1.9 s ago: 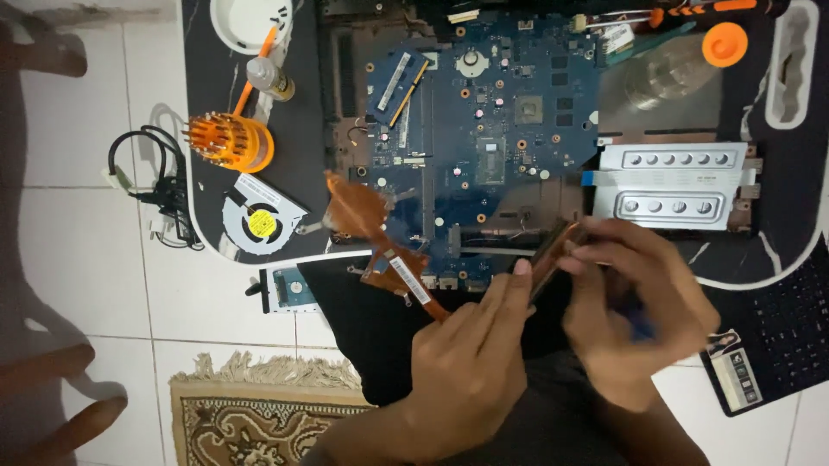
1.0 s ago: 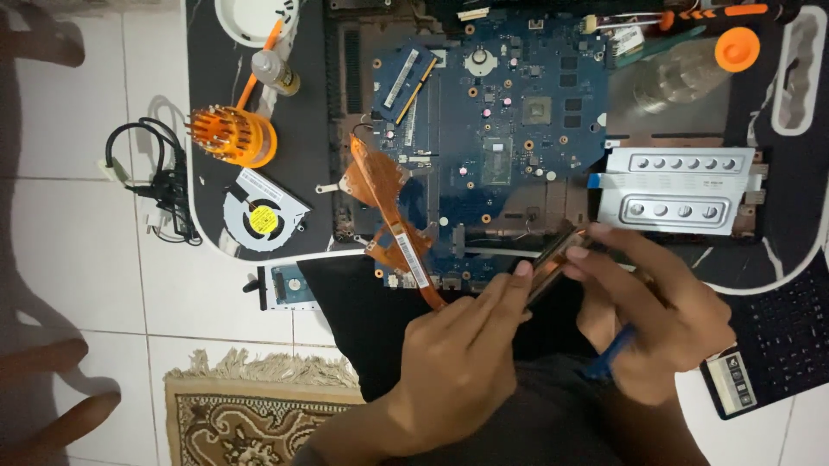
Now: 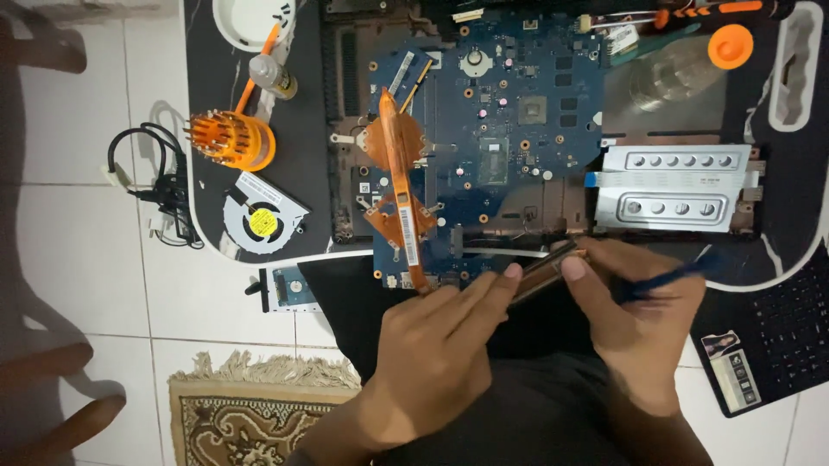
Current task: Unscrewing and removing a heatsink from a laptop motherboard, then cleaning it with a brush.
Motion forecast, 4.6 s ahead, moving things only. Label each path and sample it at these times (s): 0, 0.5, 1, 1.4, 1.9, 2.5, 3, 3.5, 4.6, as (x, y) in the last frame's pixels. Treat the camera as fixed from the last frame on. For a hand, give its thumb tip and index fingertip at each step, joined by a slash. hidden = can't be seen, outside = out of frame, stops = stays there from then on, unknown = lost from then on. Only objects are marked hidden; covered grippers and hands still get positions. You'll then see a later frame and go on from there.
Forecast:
copper heatsink with heat pipe: (409, 236) (412, 226) (443, 200) (433, 192) (437, 197) (426, 196) (420, 193) (421, 193) (415, 182)
blue brush with white bristles: (650, 283) (662, 285) (695, 276) (689, 275) (683, 274) (669, 275) (651, 269) (646, 269) (665, 318)
left hand: (482, 316)/(514, 266) (490, 311)/(518, 260) (437, 304)/(429, 306) (513, 302)/(504, 257) (519, 292)/(507, 269) (505, 290)/(494, 269) (499, 288)/(489, 265) (501, 287)/(491, 262) (484, 268)/(497, 238)
right hand: (573, 266)/(573, 243) (570, 257)/(572, 243) (620, 253)/(606, 233) (608, 250)/(597, 232) (594, 244)/(591, 223) (595, 235)/(578, 240) (581, 238)/(569, 251) (588, 232)/(575, 250) (603, 289)/(590, 268)

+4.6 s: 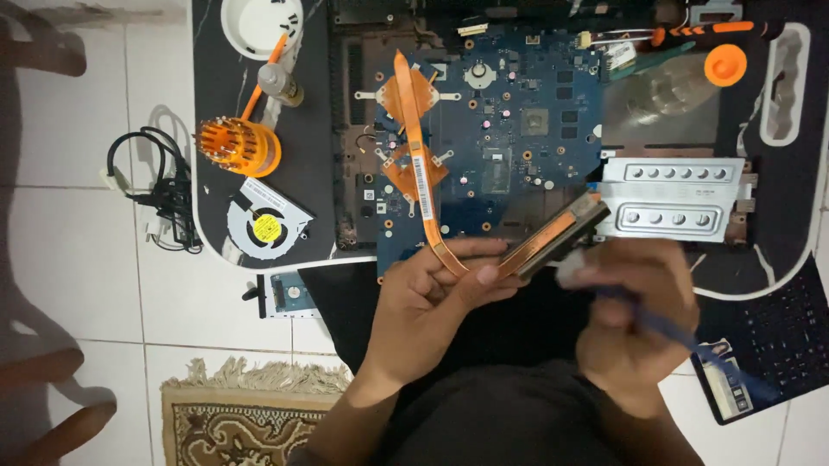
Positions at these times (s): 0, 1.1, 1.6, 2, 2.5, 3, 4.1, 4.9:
copper heatsink with heat pipe: (422, 189) (461, 232) (491, 251) (472, 243) (467, 237) (424, 206) (393, 203) (399, 209)
blue brush with white bristles: (663, 326) (717, 281) (537, 244) (655, 206) (598, 196) (644, 237) (669, 315) (577, 319)
left hand: (489, 275)/(501, 246) (504, 308)/(505, 270) (506, 309)/(509, 284) (487, 308)/(494, 261) (490, 308)/(495, 260) (497, 301)/(496, 261) (487, 279)/(484, 240) (488, 279)/(488, 242)
right hand: (604, 298)/(590, 277) (645, 253)/(650, 254) (536, 274)/(540, 280) (619, 245)/(609, 233) (578, 238)/(575, 243) (602, 246)/(601, 243) (621, 290)/(646, 282) (550, 280)/(571, 280)

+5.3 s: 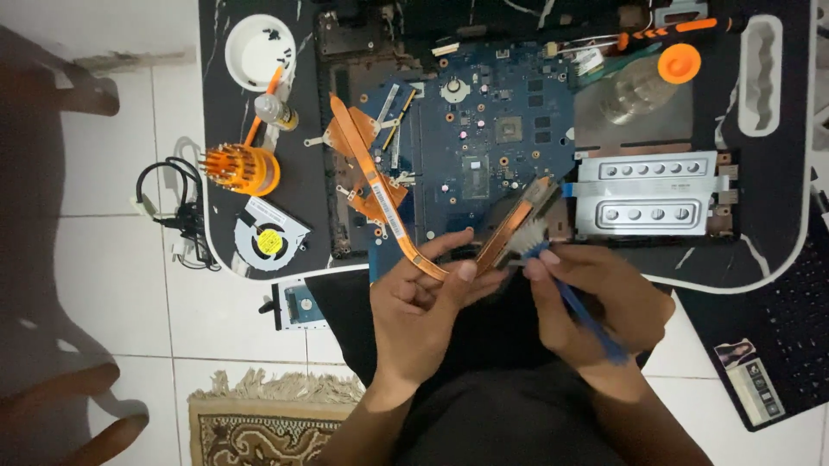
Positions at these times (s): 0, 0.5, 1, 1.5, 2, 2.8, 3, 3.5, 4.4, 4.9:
copper heatsink with heat pipe: (387, 211) (397, 215) (407, 214) (414, 213) (402, 200) (407, 199) (409, 194) (408, 205) (500, 211) (492, 209)
blue brush with white bristles: (570, 298) (617, 294) (619, 296) (641, 292) (588, 318) (555, 324) (568, 324) (578, 320) (564, 269) (554, 279)
left hand: (472, 276)/(469, 238) (478, 280)/(476, 246) (487, 283)/(484, 241) (489, 283)/(486, 242) (480, 269)/(476, 232) (474, 271)/(469, 227) (468, 279)/(449, 233) (450, 282)/(440, 243) (450, 277)/(483, 239) (445, 265)/(491, 232)
right hand: (536, 267)/(558, 265) (584, 255)/(608, 258) (583, 254)/(605, 260) (593, 250)/(617, 248) (544, 280)/(570, 279) (513, 289)/(532, 288) (515, 292)/(532, 285) (528, 285)/(540, 282) (552, 264)/(531, 230) (535, 272)/(517, 239)

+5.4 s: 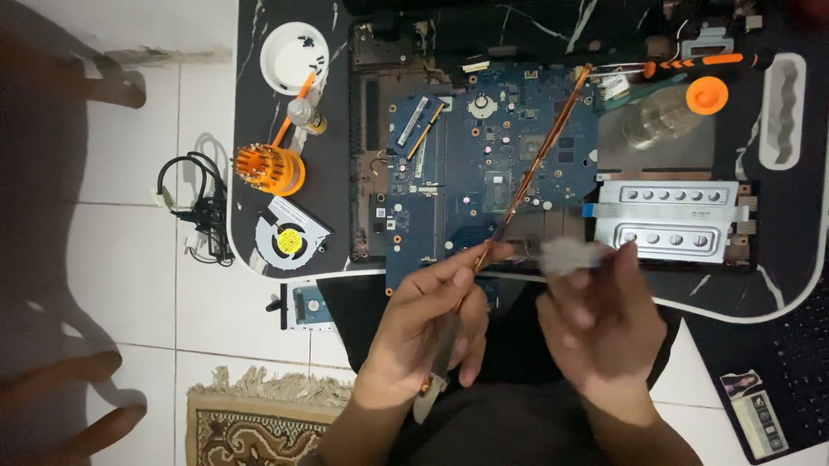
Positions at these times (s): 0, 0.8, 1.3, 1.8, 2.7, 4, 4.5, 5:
copper heatsink with heat pipe: (503, 225) (481, 231) (493, 236) (497, 226) (441, 190) (415, 194) (400, 186) (391, 179)
blue brush with white bristles: (596, 261) (573, 316) (590, 321) (600, 307) (587, 362) (596, 430) hidden hidden
left hand: (462, 268)/(510, 248) (458, 270)/(513, 240) (464, 269)/(519, 236) (464, 269)/(510, 244) (464, 270)/(458, 252) (453, 267)/(442, 249) (436, 257)/(424, 238) (429, 253)/(415, 226)
right hand: (635, 258)/(599, 258) (553, 309)/(530, 284) (572, 306)/(544, 289) (574, 289)/(541, 274) (574, 351)/(560, 338) (659, 294)/(590, 304) unknown

